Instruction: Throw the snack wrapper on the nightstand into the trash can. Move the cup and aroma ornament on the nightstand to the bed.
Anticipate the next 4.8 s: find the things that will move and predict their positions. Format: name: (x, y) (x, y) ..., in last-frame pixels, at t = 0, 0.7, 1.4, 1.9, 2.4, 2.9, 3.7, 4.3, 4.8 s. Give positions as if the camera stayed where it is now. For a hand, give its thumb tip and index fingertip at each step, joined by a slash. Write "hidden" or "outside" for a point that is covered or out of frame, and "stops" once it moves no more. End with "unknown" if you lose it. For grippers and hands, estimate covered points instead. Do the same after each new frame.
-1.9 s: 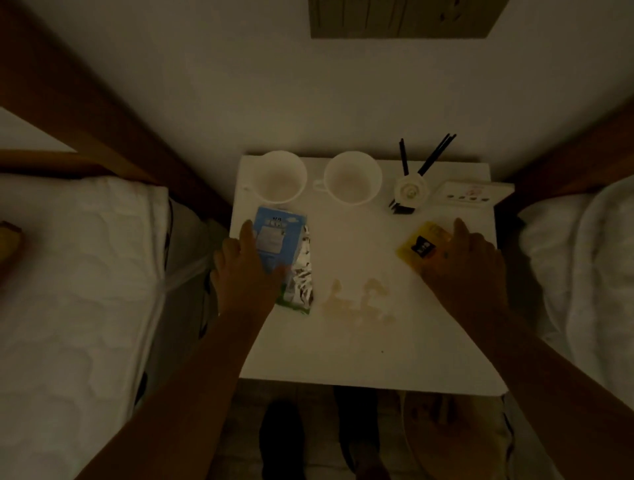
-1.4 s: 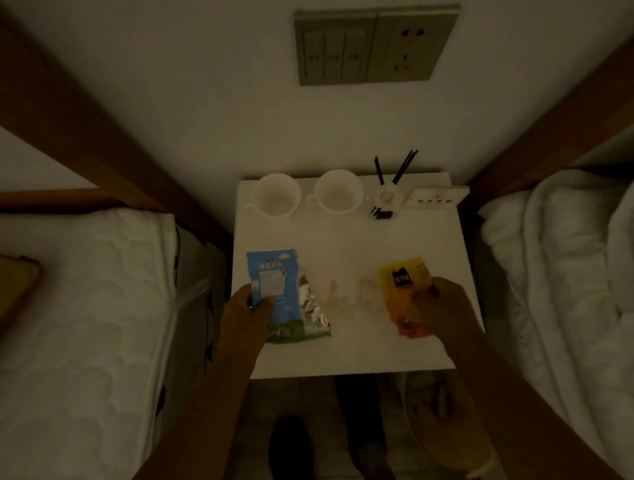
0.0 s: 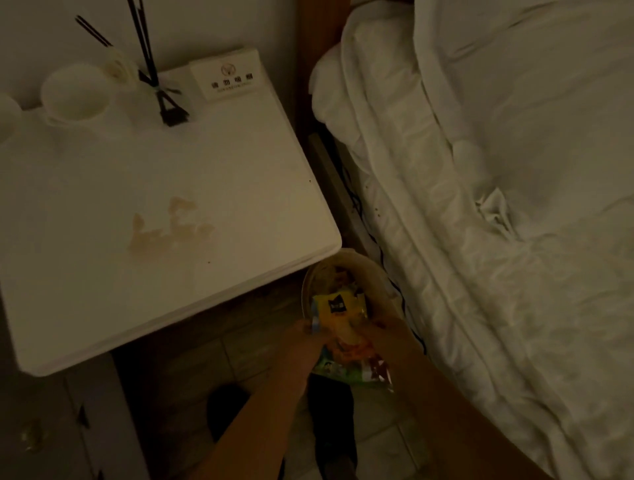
blue and silver snack wrapper: (331, 358) (342, 327) hidden hidden hidden hidden hidden hidden hidden
white cup: (6, 123) (6, 123) (6, 123) (6, 123) (6, 123) outside outside outside outside
white cup: (82, 101) (82, 101) (82, 101) (82, 101) (82, 101) (23, 156) outside outside outside
left hand: (335, 326)/(328, 324) (334, 314)/(329, 316) (157, 263)/(162, 268) outside (19, 117)/outside outside outside outside outside
right hand: (351, 320)/(354, 320) (369, 307)/(367, 321) (222, 260)/(220, 272) outside (39, 123)/(28, 43) (5, 188)/outside outside outside outside

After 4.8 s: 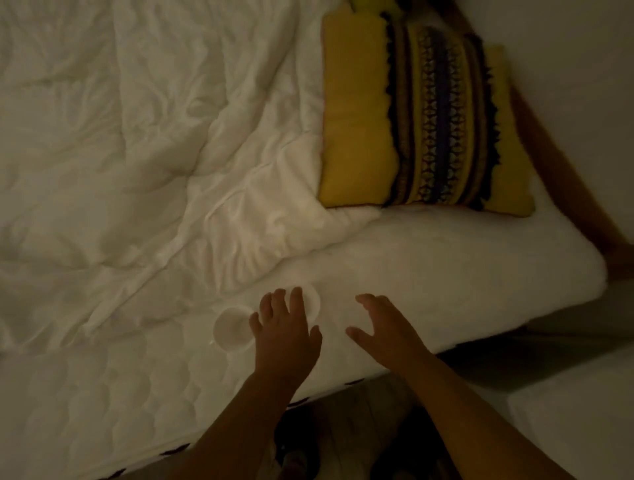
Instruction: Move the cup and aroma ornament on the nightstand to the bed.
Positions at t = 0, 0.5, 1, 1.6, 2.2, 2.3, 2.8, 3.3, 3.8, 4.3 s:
reed diffuser with white flower: outside outside outside outside outside outside (466, 321) (363, 300) (355, 300) (360, 309)
small white no-smoking sign: outside outside outside outside outside outside (549, 325) (411, 276) (394, 285) (394, 285)
left hand: (320, 322)/(298, 286) (565, 395)/(548, 368) outside outside outside outside (472, 334)/(463, 313) (369, 298)/(368, 274) (361, 307)/(342, 286) (344, 374)/(332, 347)
right hand: (345, 326)/(358, 294) (587, 439)/(587, 429) outside outside outside outside (536, 325)/(538, 321) (409, 275)/(410, 273) (400, 284)/(406, 262) (393, 346)/(395, 340)

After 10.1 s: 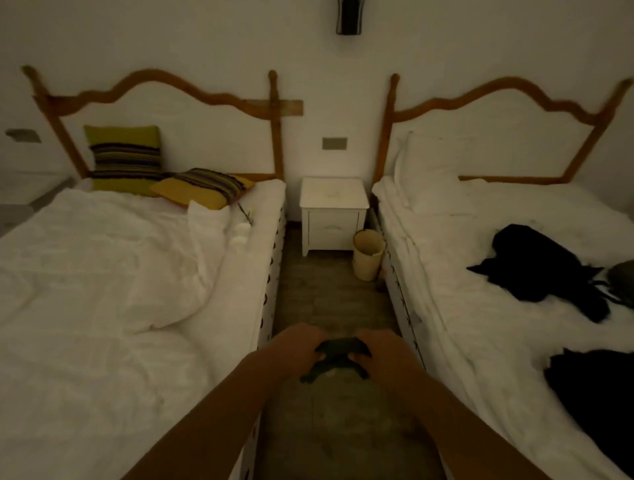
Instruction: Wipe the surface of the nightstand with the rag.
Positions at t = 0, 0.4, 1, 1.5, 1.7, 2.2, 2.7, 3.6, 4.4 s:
dark green rag: (338, 355) (335, 246) (324, 184) (319, 178) (317, 188) (317, 208) (316, 208) (353, 192) (362, 203)
left hand: (328, 350)/(325, 354) (329, 231)/(329, 235) (316, 169)/(316, 173) (311, 165)/(310, 166) (310, 175)/(309, 175) (311, 194)/(309, 195) (305, 193)/(306, 190) (316, 190)/(315, 188) (316, 189)/(315, 188)
right hand: (349, 354)/(353, 344) (345, 233)/(345, 232) (328, 166)/(329, 168) (323, 164)/(326, 165) (322, 176)/(324, 176) (321, 199)/(325, 200) (309, 202)/(306, 199) (346, 182)/(351, 179) (355, 192)/(363, 190)

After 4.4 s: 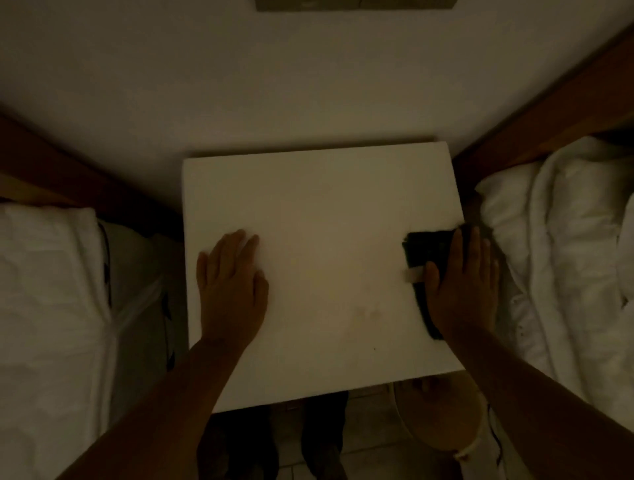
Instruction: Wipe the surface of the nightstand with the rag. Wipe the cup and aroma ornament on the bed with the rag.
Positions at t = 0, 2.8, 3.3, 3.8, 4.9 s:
dark green rag: (446, 280) (196, 442) outside outside outside
left hand: (256, 272)/(253, 239) (180, 448)/(167, 400) outside outside outside

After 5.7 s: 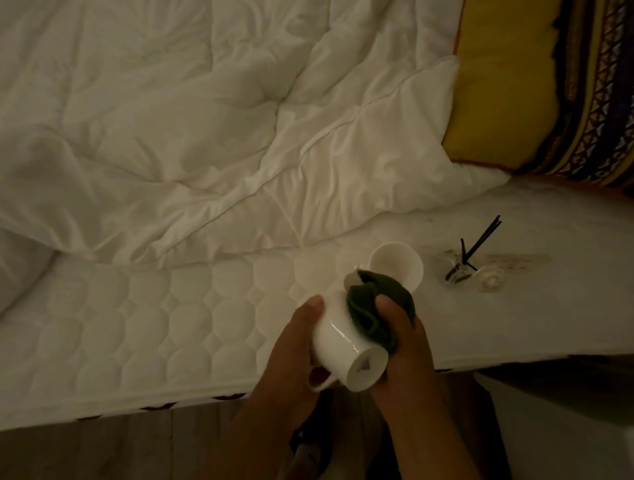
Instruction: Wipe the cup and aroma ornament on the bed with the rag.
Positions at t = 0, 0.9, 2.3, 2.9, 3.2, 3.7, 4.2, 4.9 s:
white cup: (347, 344) (409, 362) (291, 294) stops
white cup: (396, 265) (396, 265) (397, 265) (421, 355) (397, 336) (381, 331) (397, 296) (362, 275)
dark green rag: (379, 307) (426, 342) (430, 352) (455, 319) (447, 321) (409, 331) (427, 336) (489, 328)
left hand: (331, 307)/(345, 318) (388, 311)/(391, 320) (415, 291)/(413, 245) (408, 302)/(420, 311) (388, 309)/(414, 316) (381, 301)/(382, 314) (373, 270)/(377, 270) (445, 287)/(435, 244)
right hand: (376, 298)/(365, 280) (382, 359)/(379, 336) (419, 338)/(432, 324) (450, 311)/(434, 292) (436, 307)/(424, 288) (393, 329)/(403, 308) (427, 326)/(420, 309) (481, 320)/(485, 305)

